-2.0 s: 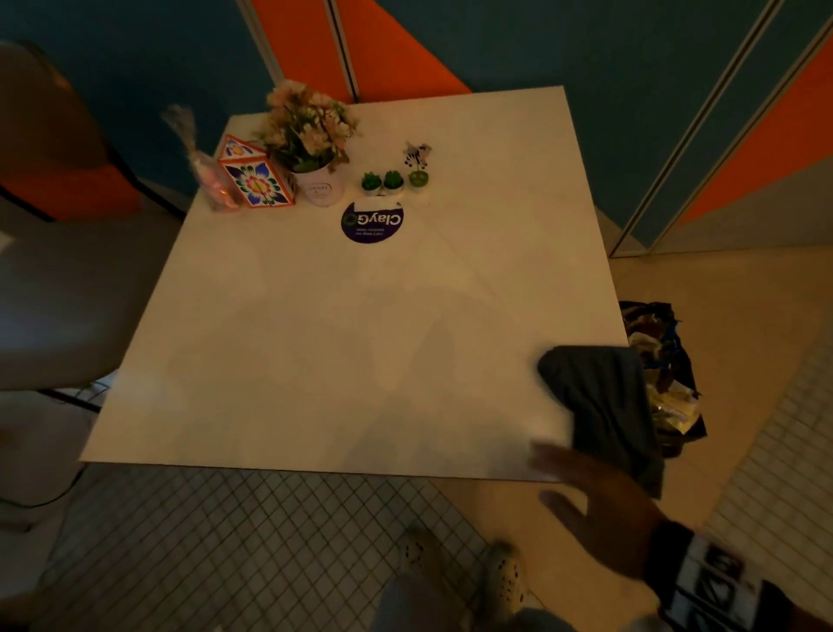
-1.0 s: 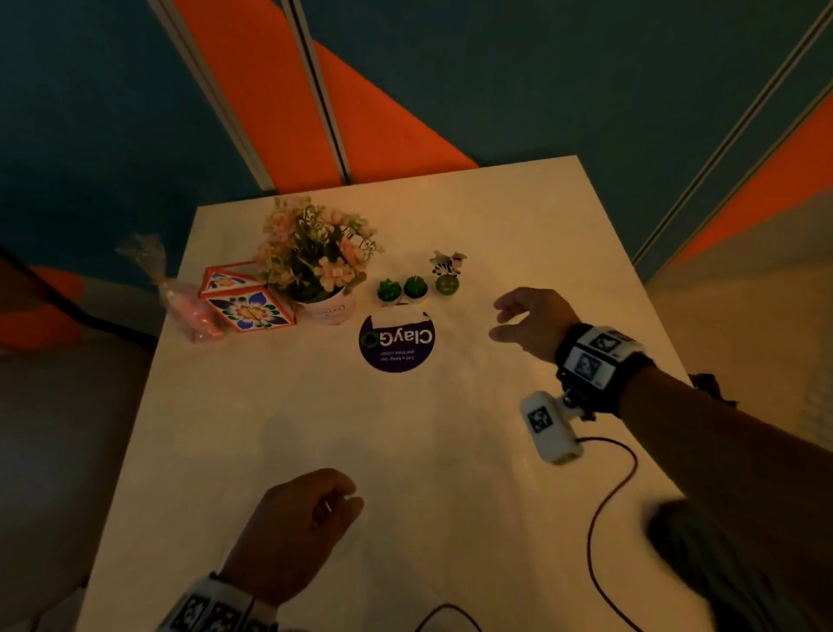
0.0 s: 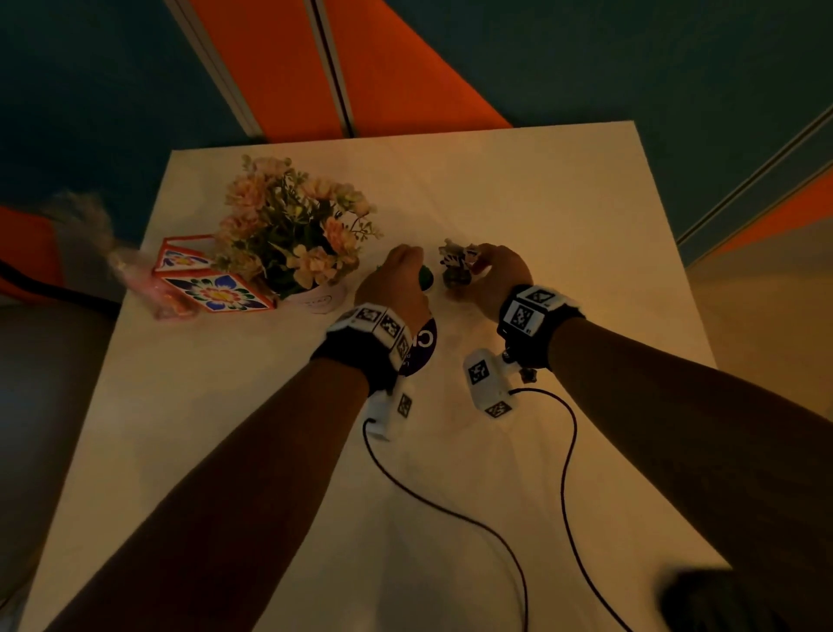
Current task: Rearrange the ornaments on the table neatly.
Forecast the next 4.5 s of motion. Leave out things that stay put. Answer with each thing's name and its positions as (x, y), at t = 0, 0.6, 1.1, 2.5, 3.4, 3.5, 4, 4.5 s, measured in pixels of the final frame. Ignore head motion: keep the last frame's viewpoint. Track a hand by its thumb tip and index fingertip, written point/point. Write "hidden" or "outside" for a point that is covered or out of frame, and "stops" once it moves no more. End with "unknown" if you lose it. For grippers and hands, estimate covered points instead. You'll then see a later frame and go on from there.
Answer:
zebra figurine on green base: (458, 265) (506, 285) (556, 344) (575, 330) stops
round green cactus candle: (423, 278) (437, 285) (486, 349) (520, 338) stops
spiky green succulent candle: (386, 281) (386, 281) (386, 281) (386, 281) (392, 280) (410, 289) (482, 340) hidden
left hand: (422, 296)/(417, 247) (444, 294)/(436, 258) (502, 362)/(491, 327) (528, 351)/(521, 312) (392, 303)/(404, 271) (403, 301)/(414, 274) (486, 348)/(483, 310) (335, 347)/(322, 329)
right hand: (447, 288)/(469, 267) (489, 301)/(513, 285) (538, 360)/(554, 334) (558, 347)/(574, 319) (603, 395)/(617, 368) (608, 403)/(624, 381) (588, 434)/(603, 433) (426, 353)/(432, 342)

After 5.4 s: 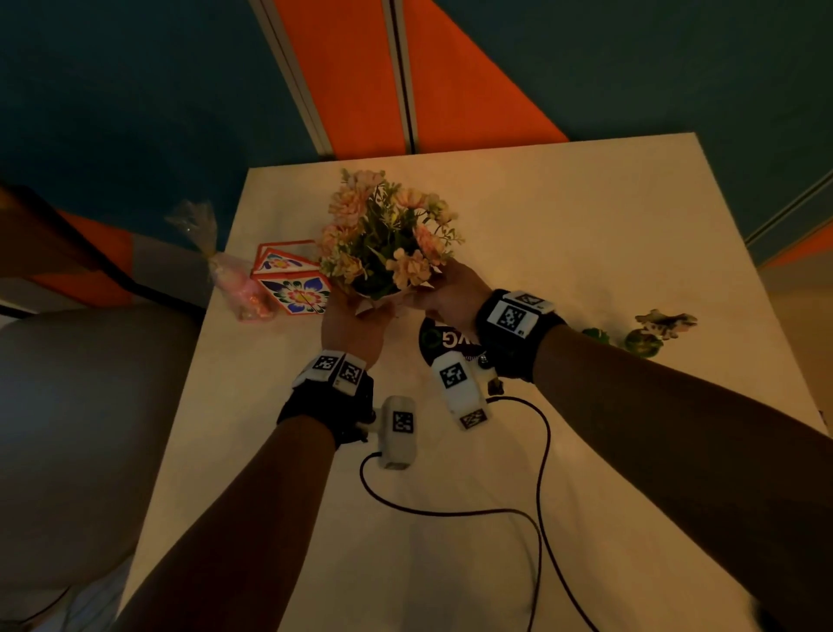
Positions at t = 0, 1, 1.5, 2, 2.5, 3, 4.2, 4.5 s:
white pot of pink flowers: (388, 242) (481, 289) (474, 288) (478, 290) (478, 294) (478, 294) hidden hidden
orange floral-patterned house-shaped box: (293, 279) (293, 279) (293, 279) (293, 279) (293, 279) (311, 282) (354, 327) (348, 330)
right hand: (392, 301)/(410, 271) (504, 344)/(510, 298) (504, 340)/(502, 294) (505, 347)/(508, 303) (541, 482)/(535, 467) (496, 502)/(487, 481) (353, 327)/(350, 275) (346, 318)/(346, 277)

